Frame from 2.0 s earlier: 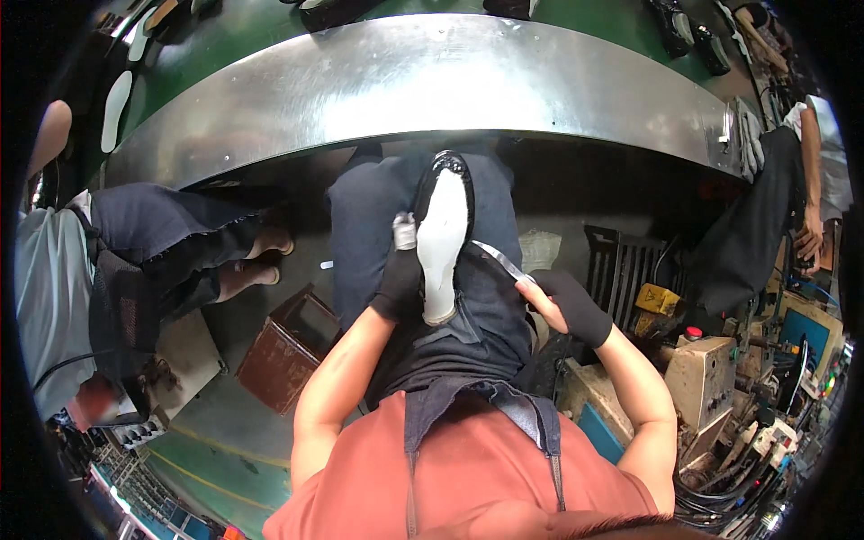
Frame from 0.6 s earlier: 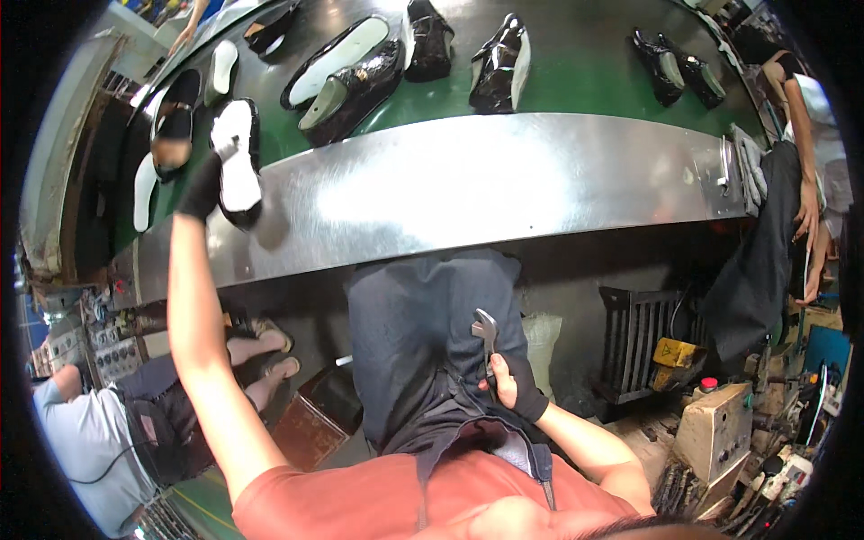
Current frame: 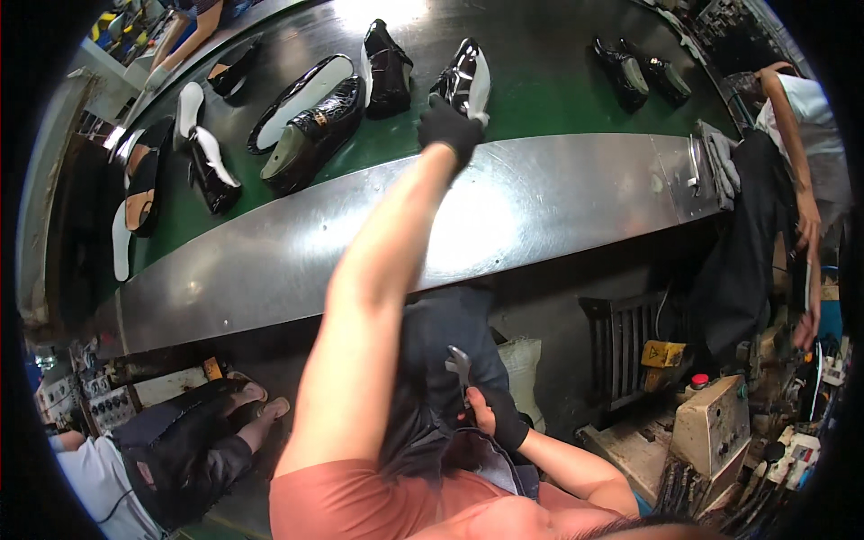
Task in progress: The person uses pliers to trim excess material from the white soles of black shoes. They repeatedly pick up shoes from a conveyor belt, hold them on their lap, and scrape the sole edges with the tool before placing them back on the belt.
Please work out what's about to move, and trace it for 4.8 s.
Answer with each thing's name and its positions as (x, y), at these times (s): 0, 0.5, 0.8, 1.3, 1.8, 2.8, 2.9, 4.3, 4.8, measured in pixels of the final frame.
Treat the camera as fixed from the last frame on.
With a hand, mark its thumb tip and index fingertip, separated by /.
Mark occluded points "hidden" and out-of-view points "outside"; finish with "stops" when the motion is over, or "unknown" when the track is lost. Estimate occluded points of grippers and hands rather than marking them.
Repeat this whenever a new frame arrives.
metal lasting pliers: (460, 373) (494, 359) (473, 385) (423, 406) (427, 400) (414, 384) (409, 386) (433, 455) (430, 439)
black patent shoe with white sole: (463, 84) (365, 388) (432, 372) (426, 370) (430, 372) (416, 373) (415, 370) (414, 413) (439, 389)
left hand: (477, 118)/(440, 102) (346, 403)/(323, 365) (427, 377)/(428, 364) (370, 366)/(412, 359) (377, 370)/(421, 357) (367, 347)/(398, 347) (365, 344)/(397, 346) (337, 443)/(378, 403) (363, 388)/(398, 370)
right hand: (469, 391)/(461, 406) (500, 373)/(478, 395) (480, 415)/(471, 432) (440, 421)/(419, 427) (446, 415)/(437, 433) (424, 403)/(428, 418) (418, 404)/(422, 414) (436, 456)/(437, 447) (439, 458)/(448, 451)

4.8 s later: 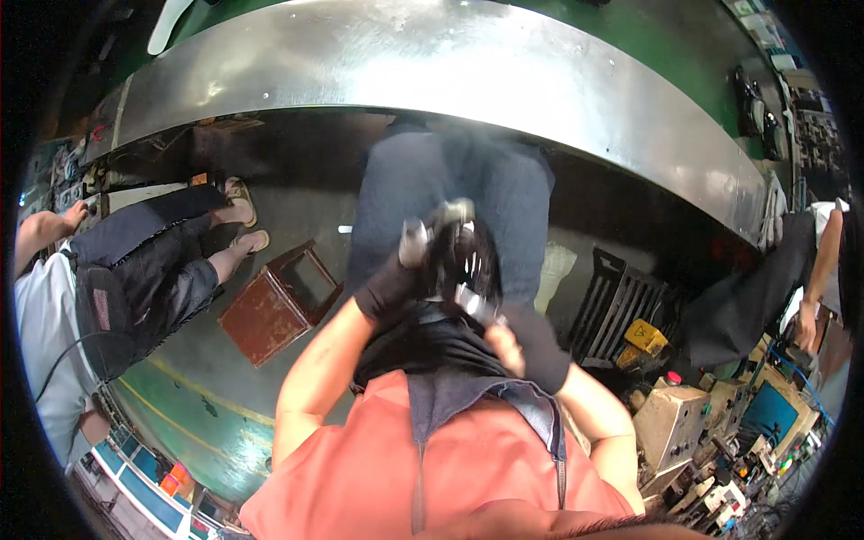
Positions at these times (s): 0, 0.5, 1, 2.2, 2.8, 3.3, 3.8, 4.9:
metal lasting pliers: (477, 306) (520, 231) (489, 244) (490, 298) (521, 333) (501, 294) (494, 276) (488, 275)
black patent shoe with white sole: (463, 263) (475, 250) (478, 235) (466, 237) (396, 272) (496, 245) (479, 232) (473, 232)
left hand: (421, 220)/(462, 216) (467, 265)/(445, 216) (471, 258)/(443, 213) (439, 281)/(438, 267) (396, 271)/(376, 199) (477, 292)/(454, 240) (454, 242)/(444, 207) (455, 240)/(444, 210)
right hand: (484, 332)/(488, 329) (531, 247)/(516, 253) (502, 259)/(524, 260) (500, 319)/(510, 326) (533, 356)/(542, 353) (519, 311)/(531, 314) (507, 286)/(528, 286) (512, 300)/(526, 307)

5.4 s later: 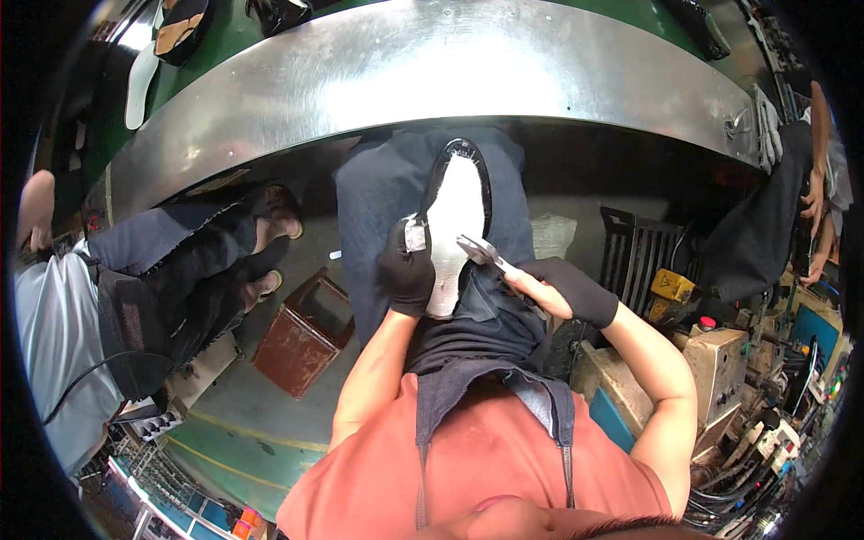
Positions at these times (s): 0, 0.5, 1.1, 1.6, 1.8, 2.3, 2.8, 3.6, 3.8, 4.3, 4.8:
metal lasting pliers: (490, 258) (449, 238) (486, 246) (485, 252) (471, 259) (478, 239) (436, 331) (482, 233) (484, 228) (482, 247) (465, 256)
black patent shoe with white sole: (454, 224) (458, 221) (457, 218) (465, 223) (465, 224) (456, 211) (453, 221) (471, 220) (467, 216) (467, 224) (469, 225)
left hand: (418, 230)/(414, 219) (433, 234)/(418, 217) (417, 207)/(409, 201) (466, 277)/(426, 227) (468, 275)/(427, 231) (440, 230)/(418, 202) (401, 215)/(441, 193) (435, 211)/(454, 196) (448, 209)/(442, 186) (469, 255)/(448, 196) (472, 219)/(456, 195)
right hand: (511, 277)/(516, 289) (473, 258)/(486, 273) (507, 266)/(514, 281) (507, 269)/(523, 274) (492, 276)/(518, 267) (503, 252)/(524, 239) (459, 330)/(480, 309) (501, 256)/(524, 257) (506, 249)/(525, 246) (496, 273)/(521, 258) (500, 282)/(512, 273)

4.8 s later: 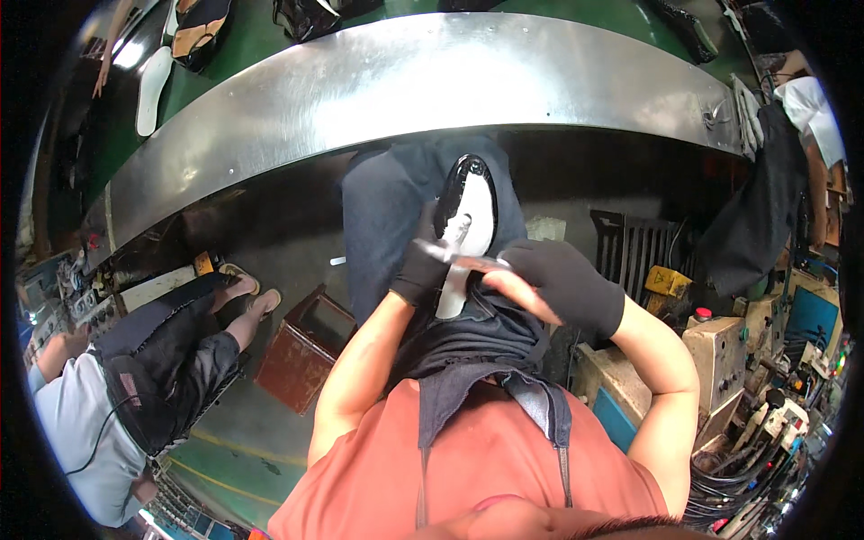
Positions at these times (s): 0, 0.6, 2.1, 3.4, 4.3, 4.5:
metal lasting pliers: (462, 259) (535, 259) (544, 242) (539, 244) (533, 237) (490, 246)
black patent shoe with white sole: (464, 232) (376, 170) outside stops
black patent shoe with white sole: hidden outside outside outside (460, 218) (461, 222)
left hand: (467, 226)/(451, 204) (358, 151)/(382, 140) outside outside (453, 222)/(447, 185) (462, 171)/(468, 171)
right hand: (496, 282)/(507, 274) (534, 275)/(519, 296) (558, 253)/(537, 268) (547, 256)/(520, 276) (542, 265)/(525, 292) (503, 274)/(485, 290)

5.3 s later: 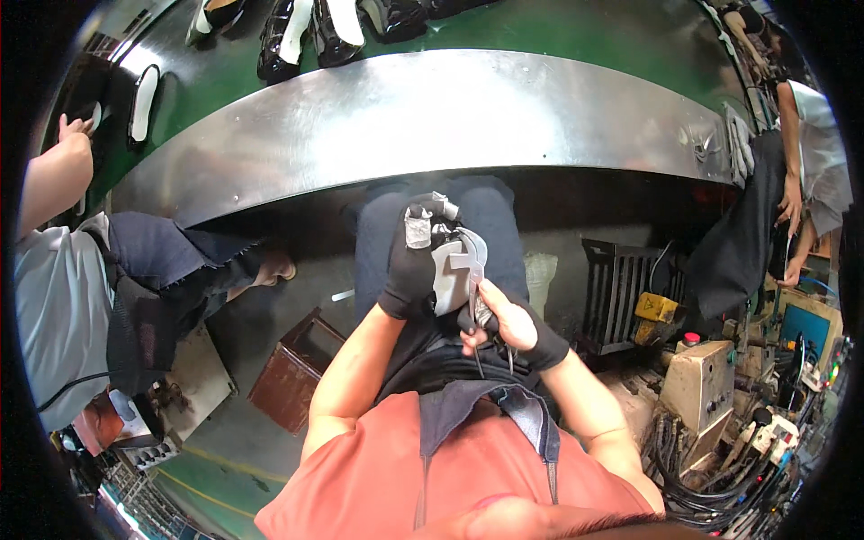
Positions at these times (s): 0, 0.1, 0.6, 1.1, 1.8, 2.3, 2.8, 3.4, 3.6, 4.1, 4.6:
metal lasting pliers: (474, 267) (476, 268) (470, 269) (459, 268) (476, 275) (481, 367) (499, 288) (491, 289) (483, 280) (466, 317) (490, 324)
black patent shoe with white sole: (452, 267) (455, 263) (462, 269) (458, 259) (460, 264) (446, 303) (455, 270) (469, 276) stops
left hand: (422, 210)/(445, 205) (429, 209)/(449, 205) (435, 217)/(461, 216) (452, 230)/(464, 228) (443, 230)/(461, 227) (390, 322)/(427, 276) (420, 261)/(436, 248) (452, 293)/(437, 267) (453, 288)/(441, 260) (474, 295)/(427, 251) (460, 314)/(444, 291)
right hand: (484, 283)/(463, 309) (480, 285)/(468, 309) (483, 282)/(456, 298) (461, 294)/(459, 297) (477, 292)/(471, 317) (472, 366)/(463, 352) (490, 327)/(492, 336) (503, 299)/(509, 306) (500, 299)/(521, 293) (493, 317)/(506, 305) (506, 346)/(520, 342)

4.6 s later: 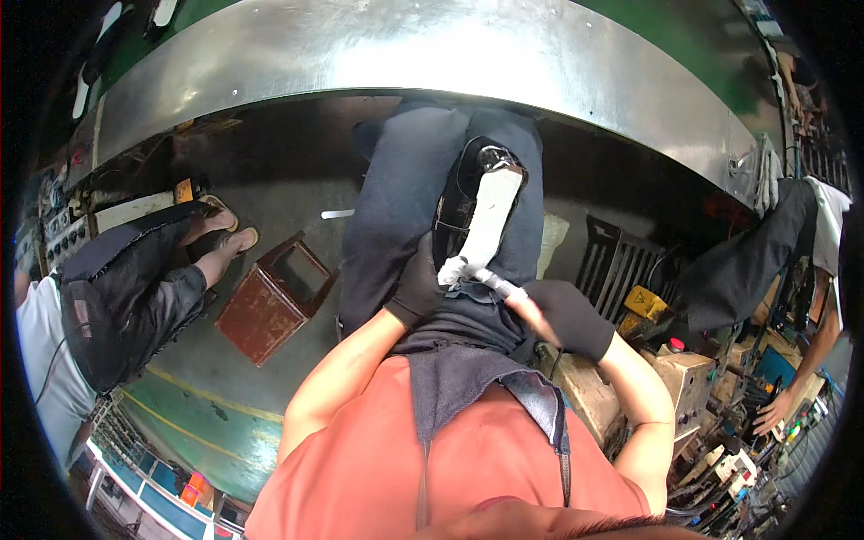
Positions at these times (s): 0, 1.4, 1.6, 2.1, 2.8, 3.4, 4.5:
metal lasting pliers: (493, 281) (490, 245) (429, 324) (488, 245) (502, 237) (498, 232) (520, 228)
black patent shoe with white sole: (479, 216) (466, 196) (466, 200) (468, 210) (364, 138) outside outside
black patent shoe with white sole: hidden hidden hidden hidden outside outside (530, 34)
left hand: (459, 263)/(446, 235) (461, 233)/(430, 190) (453, 221)/(452, 185) (439, 212)/(449, 201) (361, 142)/(364, 128) outside (444, 39)/(445, 7)
right hand: (508, 309)/(520, 308) (519, 257)/(536, 256) (473, 301)/(487, 289) (510, 269)/(522, 271) (507, 260)/(497, 280) (515, 251)/(504, 273) (535, 241)/(508, 253)

